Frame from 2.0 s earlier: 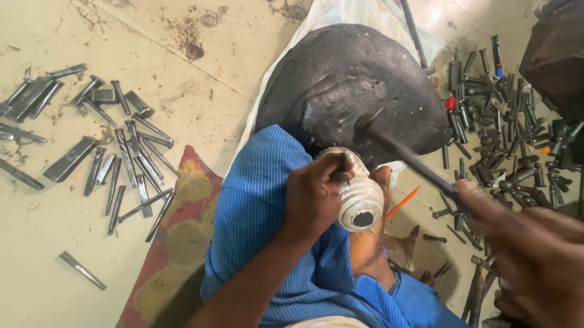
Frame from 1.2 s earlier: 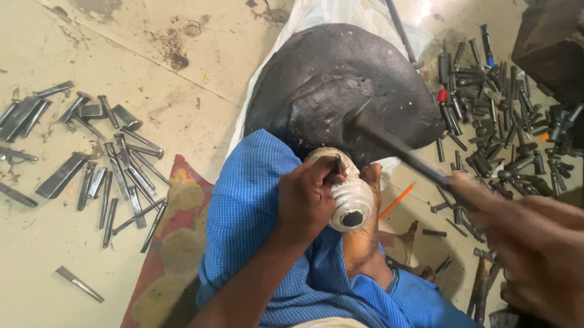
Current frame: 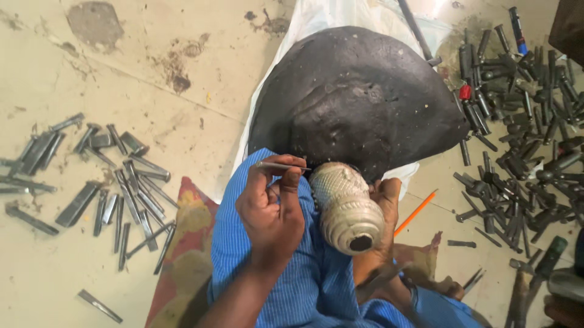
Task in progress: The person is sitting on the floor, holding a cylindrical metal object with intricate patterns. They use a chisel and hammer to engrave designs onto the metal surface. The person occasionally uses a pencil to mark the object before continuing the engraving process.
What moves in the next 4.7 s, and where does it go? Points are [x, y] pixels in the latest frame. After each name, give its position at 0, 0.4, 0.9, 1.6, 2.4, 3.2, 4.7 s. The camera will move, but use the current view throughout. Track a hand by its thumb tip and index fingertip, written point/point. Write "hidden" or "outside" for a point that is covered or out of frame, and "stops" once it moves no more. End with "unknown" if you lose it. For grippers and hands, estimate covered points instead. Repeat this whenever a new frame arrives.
hammer with dark handle: hidden hidden [349, 304] [362, 309] hidden hidden [443, 186]
slim steel chisel: [281, 167] [310, 157] [361, 206] [368, 218] [255, 198] [78, 273] [78, 273]
dark steel chisel: [150, 240] [150, 240] [150, 240] [150, 240] [150, 240] hidden [321, 185]
left hand: [295, 168]/[293, 168] [301, 163]/[301, 164] [341, 200]/[339, 199] [351, 215]/[347, 213] [253, 195]/[258, 189] [150, 208]/[120, 215] [337, 190]/[335, 188]
right hand: [379, 207]/[363, 180] [398, 207]/[375, 175] [391, 204]/[368, 180] [402, 190]/[369, 169] [372, 169]/[340, 166] [374, 169]/[339, 172] [491, 260]/[490, 211]

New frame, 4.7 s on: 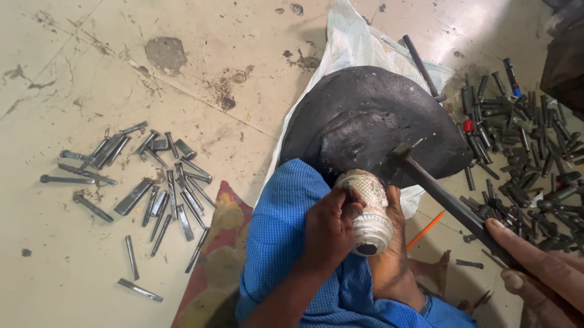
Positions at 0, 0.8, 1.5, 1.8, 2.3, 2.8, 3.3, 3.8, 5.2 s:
hammer with dark handle: [452, 205] [465, 158] [501, 200] [485, 212] [454, 222] [521, 206] [570, 93] [541, 203] outside
dark steel chisel: [348, 193] [353, 194] [366, 184] [372, 184] [378, 189] [358, 191] [358, 193] [359, 187] [340, 175]
left hand: [358, 201]/[357, 199] [356, 208]/[359, 196] [365, 199]/[369, 191] [370, 197]/[374, 186] [370, 202]/[370, 198] [361, 203]/[365, 198] [354, 207]/[364, 199] [359, 198]/[367, 192] [348, 182]/[350, 177]
right hand: [498, 272]/[495, 228] [470, 260]/[456, 217] [472, 216]/[461, 194] [405, 202]/[380, 191] [449, 190]/[415, 191] [487, 255]/[500, 248] [463, 253]/[475, 241] [487, 251]/[496, 243] [392, 197]/[365, 189]

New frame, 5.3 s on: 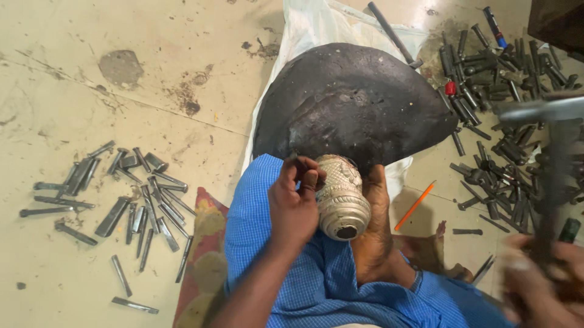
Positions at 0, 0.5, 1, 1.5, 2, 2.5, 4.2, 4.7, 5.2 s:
hammer with dark handle: [553, 187] [376, 215] [372, 204] [433, 228] [436, 231] [433, 238] hidden hidden hidden
engraved silver vessel: [340, 197] [346, 200] [344, 192] [352, 196] [347, 196] stops
dark steel chisel: [297, 166] [340, 197] [315, 164] [346, 176] [336, 184] [353, 196] [361, 197] [356, 188] [361, 196]
left hand: [314, 168]/[314, 168] [345, 197]/[346, 196] [322, 165]/[326, 168] [342, 185]/[352, 178] [329, 198]/[344, 191] [338, 210]/[358, 194] [344, 208]/[362, 196] [358, 199]/[355, 193] [366, 204]/[359, 195]
right hand: [454, 205]/[442, 189] [359, 245]/[370, 225] [349, 233]/[366, 213] [432, 275]/[436, 265] [433, 278]/[445, 250] [441, 288]/[454, 260] unknown

